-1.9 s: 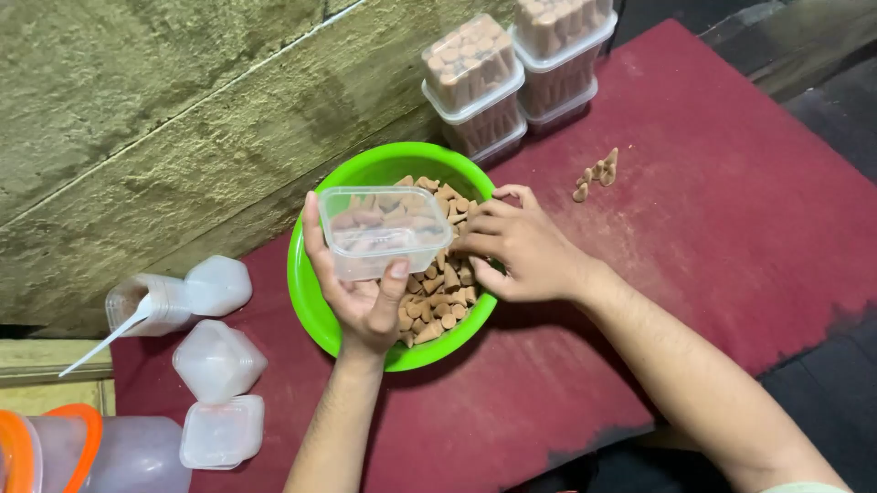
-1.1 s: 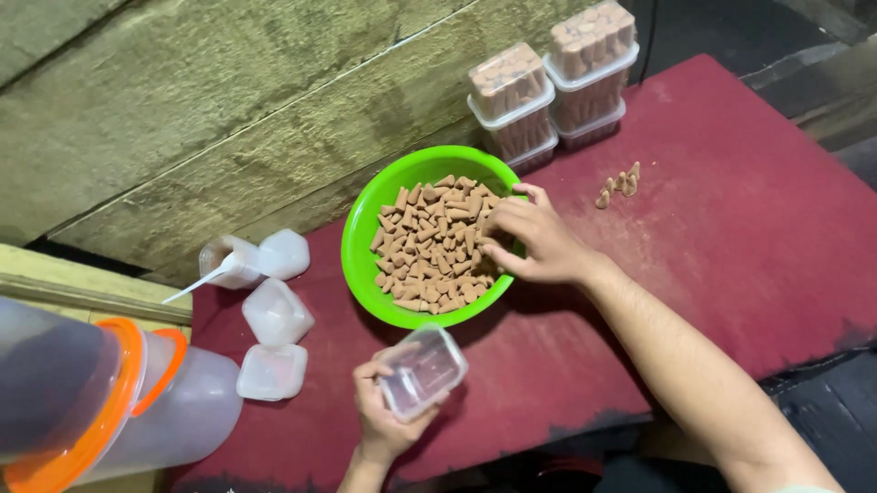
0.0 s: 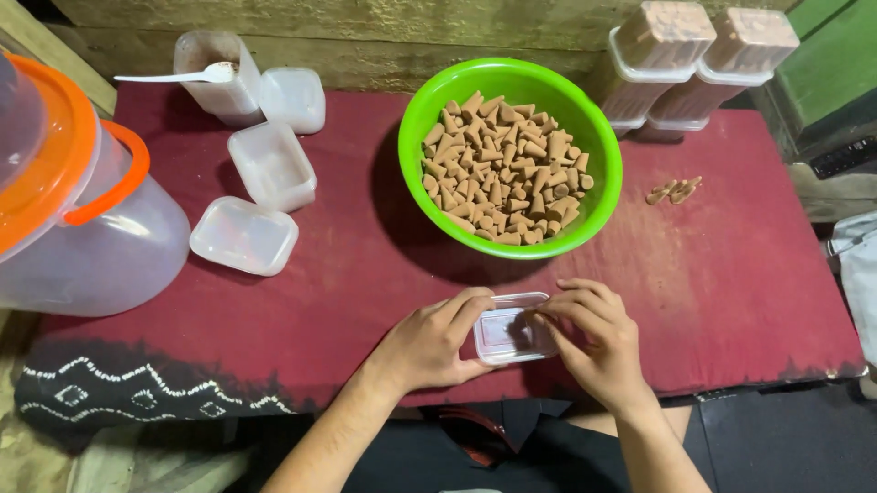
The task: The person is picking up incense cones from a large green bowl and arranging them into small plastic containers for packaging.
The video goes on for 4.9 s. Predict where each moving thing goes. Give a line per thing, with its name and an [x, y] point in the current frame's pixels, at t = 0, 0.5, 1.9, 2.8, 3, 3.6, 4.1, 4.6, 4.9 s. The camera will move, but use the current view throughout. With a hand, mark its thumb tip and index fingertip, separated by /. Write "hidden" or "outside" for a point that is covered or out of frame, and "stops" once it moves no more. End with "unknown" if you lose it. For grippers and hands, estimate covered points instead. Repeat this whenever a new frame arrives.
brown incense cone: hidden hidden [532, 164] [530, 311] [527, 311] [519, 310] stops
left hand: [494, 363]/[496, 305] [513, 378]/[506, 304] [544, 176]/[549, 167] [524, 316]/[544, 308] [515, 330]/[539, 308] [519, 333]/[545, 307] [471, 199]/[484, 183] [464, 189]/[474, 198] [462, 193]/[474, 197]
right hand: [537, 317]/[540, 313] [546, 321]/[551, 312] [573, 317]/[573, 298] stops

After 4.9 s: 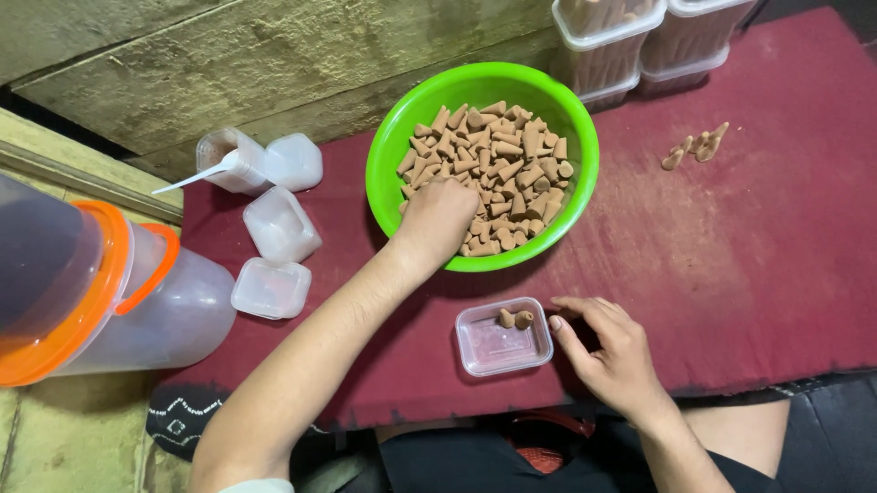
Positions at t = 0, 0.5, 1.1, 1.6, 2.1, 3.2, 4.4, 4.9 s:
brown incense cone: hidden hidden [483, 197] [450, 262] hidden [482, 313] stops
left hand: [439, 209]/[456, 209] [440, 205]/[462, 206] [461, 213]/[493, 213] [444, 275]/[456, 260] [465, 345]/[485, 317] [469, 333]/[488, 317] [420, 229]/[416, 229] [417, 219]/[431, 224]
right hand: [554, 322]/[553, 304] [552, 322]/[552, 303] [552, 321]/[553, 303] [554, 322]/[553, 303] [551, 322]/[551, 302] [558, 324]/[556, 307] [533, 342]/[532, 307] [531, 337]/[530, 307]

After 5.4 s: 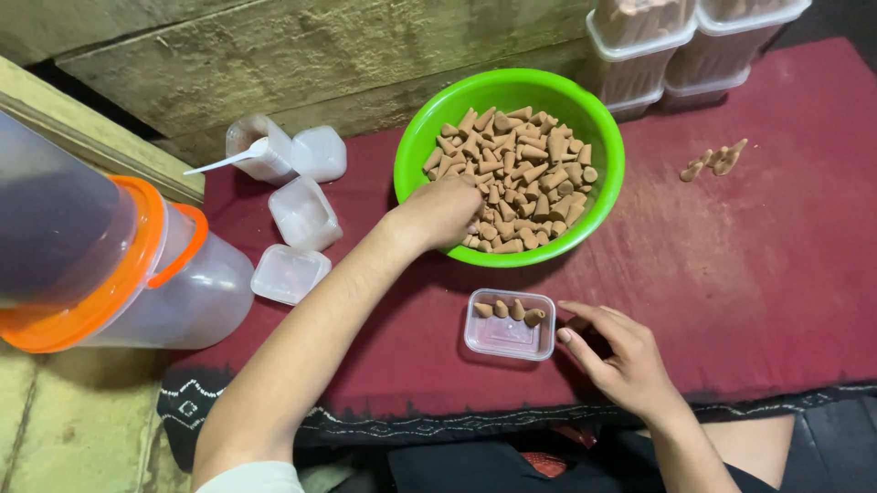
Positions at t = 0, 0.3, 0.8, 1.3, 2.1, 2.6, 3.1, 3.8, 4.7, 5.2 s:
brown incense cone: hidden hidden [520, 334] [505, 335] [452, 306] [482, 325] [518, 328] stops
brown incense cone: hidden hidden hidden hidden hidden hidden hidden hidden [508, 279] [507, 327]
left hand: [465, 219]/[463, 219] [467, 211]/[478, 199] [543, 347]/[551, 342] [522, 352]/[528, 323] [448, 311]/[437, 298] [472, 330]/[467, 317] [456, 306]/[454, 297] [457, 248]/[458, 237] [524, 284]/[515, 275] [508, 331]/[508, 322]
right hand: [562, 337]/[560, 306] [570, 335]/[569, 305] [554, 363]/[565, 341] [535, 358]/[542, 346] [529, 331]/[531, 321] [478, 334]/[471, 318] [533, 329]/[512, 320] [615, 309]/[612, 306] [644, 315]/[637, 312] [631, 316]/[627, 314]

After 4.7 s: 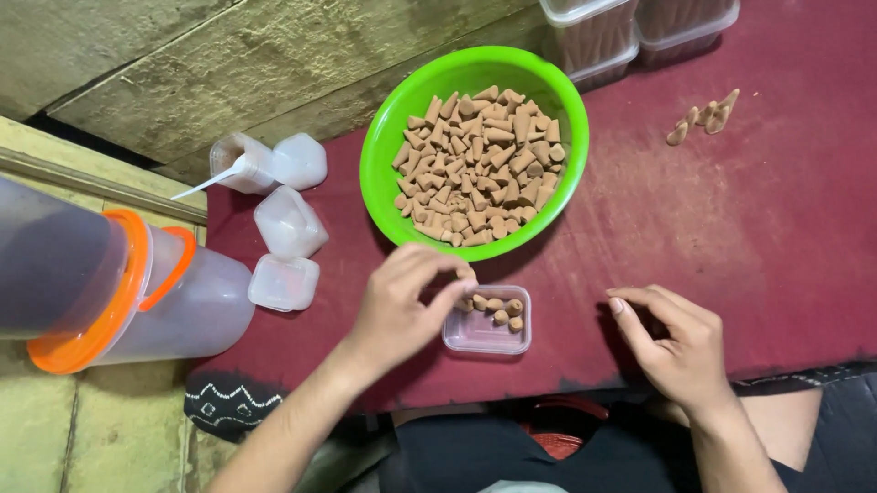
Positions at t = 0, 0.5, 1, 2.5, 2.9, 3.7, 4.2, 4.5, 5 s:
brown incense cone: [466, 275] [486, 319] stops
brown incense cone: hidden hidden hidden [459, 194] [486, 323] [540, 370] [506, 332] [489, 320] [485, 317]
brown incense cone: hidden hidden hidden hidden hidden [479, 389] [375, 313] stops
left hand: [474, 281]/[466, 273] [479, 325]/[480, 316] [444, 247]/[445, 235] [451, 212]/[451, 196] [460, 347]/[453, 318] [481, 400]/[464, 358] [365, 319]/[370, 307] [364, 316]/[369, 305] [372, 316]/[374, 306]
right hand: [615, 302]/[609, 298] [603, 303]/[600, 301] [598, 305]/[596, 301] [610, 302]/[606, 300] [521, 355]/[524, 337] [504, 380]/[504, 363] [463, 346]/[466, 335] [451, 323]/[447, 313] [446, 316]/[439, 308]

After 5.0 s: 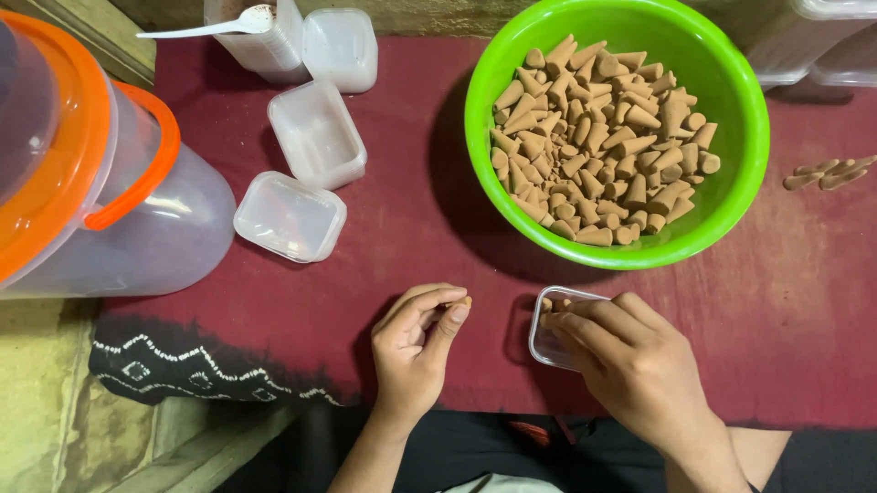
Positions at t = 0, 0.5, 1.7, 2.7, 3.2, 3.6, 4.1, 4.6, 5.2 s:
brown incense cone: [463, 301] [559, 351] [613, 365] stops
brown incense cone: hidden hidden hidden [571, 208] [596, 283] [616, 371] hidden hidden [594, 360]
left hand: [462, 308]/[464, 296] [561, 354]/[559, 350] [618, 367]/[617, 365] [575, 211]/[572, 201] [596, 300]/[597, 290] [613, 379]/[641, 357] [576, 369]/[607, 364] [569, 360]/[589, 361] [545, 197]/[601, 204]
right hand: [559, 328]/[555, 318] [706, 321]/[701, 318] [717, 335]/[711, 329] [725, 336]/[716, 332] [723, 333]/[716, 328] [717, 329]/[711, 325] [715, 328]/[708, 324] [719, 332]/[713, 327] [723, 329]/[714, 325]

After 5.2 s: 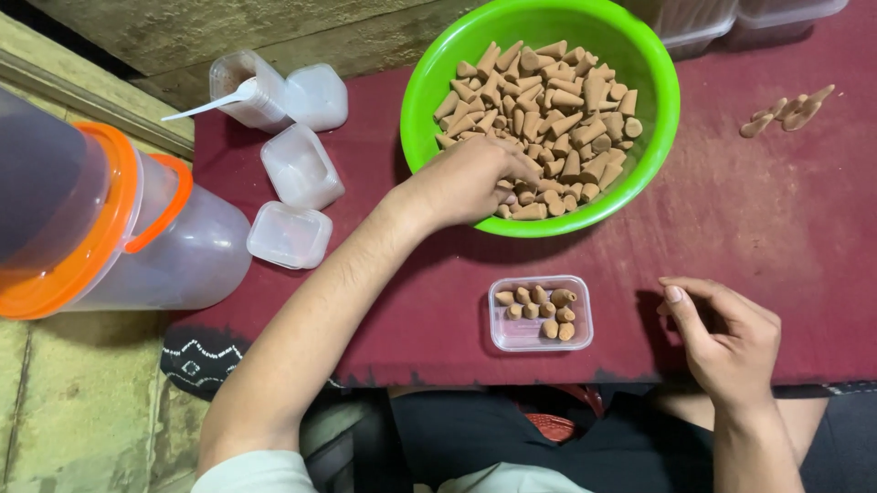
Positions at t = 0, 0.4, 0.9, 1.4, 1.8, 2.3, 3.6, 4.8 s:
brown incense cone: hidden hidden [521, 193] [524, 186] [522, 172] [531, 160] [617, 267] hidden
left hand: [484, 187]/[538, 185] [515, 204]/[534, 188] [523, 204]/[526, 191] [520, 202]/[532, 187] [524, 183]/[531, 169] [537, 177]/[537, 156] [515, 160]/[513, 144] [513, 166]/[515, 142]
right hand: [671, 286]/[665, 283] [670, 284]/[663, 283] [672, 283]/[665, 281] [677, 285]/[669, 281] [675, 286]/[668, 281] [665, 285]/[661, 279] [609, 277]/[606, 257] [543, 324]/[549, 340]

